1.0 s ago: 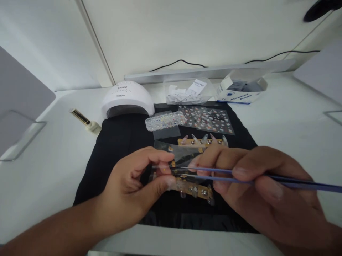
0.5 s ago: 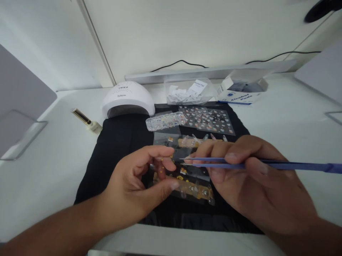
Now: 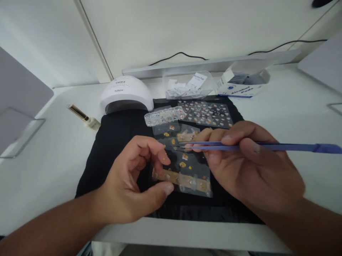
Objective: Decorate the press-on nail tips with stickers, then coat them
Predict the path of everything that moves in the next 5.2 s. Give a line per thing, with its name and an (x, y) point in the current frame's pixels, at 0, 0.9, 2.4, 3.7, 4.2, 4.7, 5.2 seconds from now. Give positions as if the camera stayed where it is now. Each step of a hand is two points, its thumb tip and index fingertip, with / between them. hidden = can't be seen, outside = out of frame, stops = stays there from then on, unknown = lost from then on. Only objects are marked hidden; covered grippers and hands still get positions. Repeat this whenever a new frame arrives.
purple tweezers: (259, 146) (283, 172) (240, 184) (234, 186) (231, 182) (235, 183) (238, 174)
clear sheet of yellow stickers: (183, 161) (183, 167) (177, 153) (178, 157) stops
left hand: (171, 183)/(168, 155) (174, 171)/(170, 144) (172, 174)/(180, 163) (172, 179)/(183, 180) (173, 180)/(183, 180) (175, 181)/(182, 182) (175, 178)/(181, 176)
right hand: (249, 136)/(230, 144) (249, 168)/(224, 168) (263, 206)/(221, 189) (260, 209)/(222, 200) (275, 205)/(226, 200) (250, 195)/(214, 190) (223, 171)/(218, 177)

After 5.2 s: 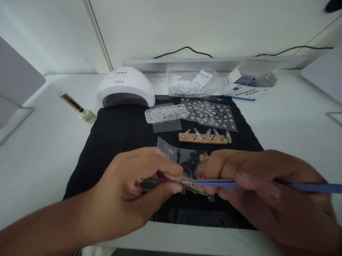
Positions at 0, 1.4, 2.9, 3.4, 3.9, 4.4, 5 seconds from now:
purple tweezers: (259, 186) (235, 148) (219, 143) stops
clear sheet of yellow stickers: (182, 161) (158, 143) stops
left hand: (178, 182)/(186, 180) (187, 206)/(179, 175) (176, 192)/(180, 183) (173, 194)/(182, 187) (172, 195)/(178, 191) (173, 197)/(181, 190) (174, 198)/(181, 192)
right hand: (236, 178)/(238, 190) (204, 154)/(202, 166) (196, 152)/(196, 158) (196, 153)/(196, 157) (195, 154)/(197, 158) (193, 153)/(197, 157) (194, 152)/(195, 156)

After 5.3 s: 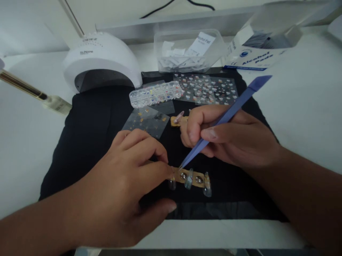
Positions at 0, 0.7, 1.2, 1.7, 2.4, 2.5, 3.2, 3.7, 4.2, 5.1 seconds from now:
purple tweezers: (226, 119) (251, 113) (256, 115) (274, 114) (274, 102) (273, 101) hidden hidden hidden hidden
clear sheet of yellow stickers: (145, 127) (145, 127) (145, 127) (145, 127) (145, 127) (145, 127) (150, 113) hidden hidden hidden
left hand: (166, 194)/(182, 179) (166, 187)/(179, 168) (161, 187)/(183, 181) (142, 163)/(154, 149) (134, 134)/(130, 115) (139, 137)/(131, 112) (138, 123)/(140, 109) unknown
right hand: (194, 135)/(194, 141) (225, 117)/(221, 131) (228, 123)/(222, 136) (257, 122)/(237, 137) (256, 109)/(233, 123) (259, 108)/(235, 123) unknown

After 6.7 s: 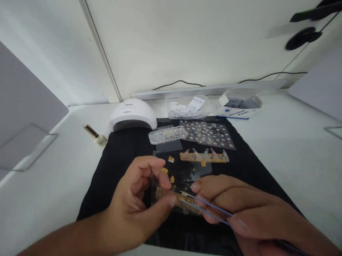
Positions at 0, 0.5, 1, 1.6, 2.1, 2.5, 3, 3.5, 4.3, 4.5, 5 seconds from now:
purple tweezers: (251, 228) (255, 231) (255, 233) (243, 223) (254, 198) (256, 200) (259, 214) (258, 212) (244, 219) (245, 225) (238, 220)
clear sheet of yellow stickers: (182, 179) (183, 180) (181, 178) (181, 178) (173, 173) (173, 175) (178, 181) (182, 186) (182, 200) (184, 207) (190, 210)
left hand: (172, 197)/(165, 164) (169, 195)/(159, 161) (169, 197)/(178, 188) (171, 194)/(172, 191) (165, 178)/(166, 165) (168, 178)/(165, 161) (168, 183)/(161, 163) (174, 200)/(176, 186) (177, 205)/(182, 197) (179, 205)/(185, 192) (178, 204)/(188, 204)

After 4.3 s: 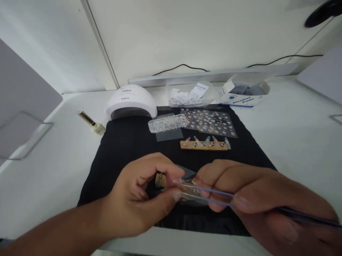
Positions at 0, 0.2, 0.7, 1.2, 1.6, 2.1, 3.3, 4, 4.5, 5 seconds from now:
purple tweezers: (262, 206) (259, 212) (251, 206) (246, 205) (245, 205) (247, 204) (240, 196) (232, 162) (220, 154) (217, 152)
clear sheet of yellow stickers: (186, 186) (187, 193) (194, 196) (193, 196) (193, 197) (193, 198) (189, 196) (152, 162) stops
left hand: (179, 191)/(185, 183) (182, 191)/(189, 179) (180, 190)/(191, 190) (181, 194)/(196, 200) (183, 194)/(195, 199) (181, 195)/(193, 196) (181, 192)/(190, 192) (140, 139)/(135, 115) (169, 192)/(175, 176) (168, 187)/(172, 181)

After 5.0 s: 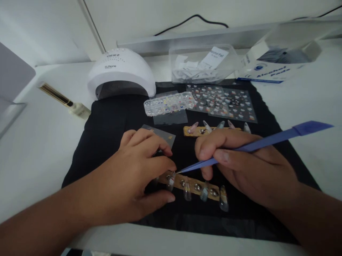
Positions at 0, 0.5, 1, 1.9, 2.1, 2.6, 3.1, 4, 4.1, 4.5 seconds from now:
purple tweezers: (255, 146) (249, 145) (246, 144) (241, 147) (241, 147) (233, 150) (232, 149) (246, 140) (250, 141) (261, 140)
left hand: (167, 184)/(174, 176) (168, 185)/(174, 178) (167, 182)/(173, 180) (167, 182)/(173, 181) (168, 183)/(172, 181) (167, 181)/(172, 181) (168, 185)/(171, 182) (161, 186)/(171, 182) (162, 192)/(172, 192) (129, 123)/(128, 109)
right hand: (204, 147)/(205, 162) (200, 150)/(200, 162) (199, 150)/(202, 163) (203, 150)/(202, 162) (200, 151)/(198, 161) (201, 152)/(199, 161) (201, 151)/(198, 159) (225, 131)/(220, 145) (227, 132)/(218, 144) (243, 128)/(228, 140)

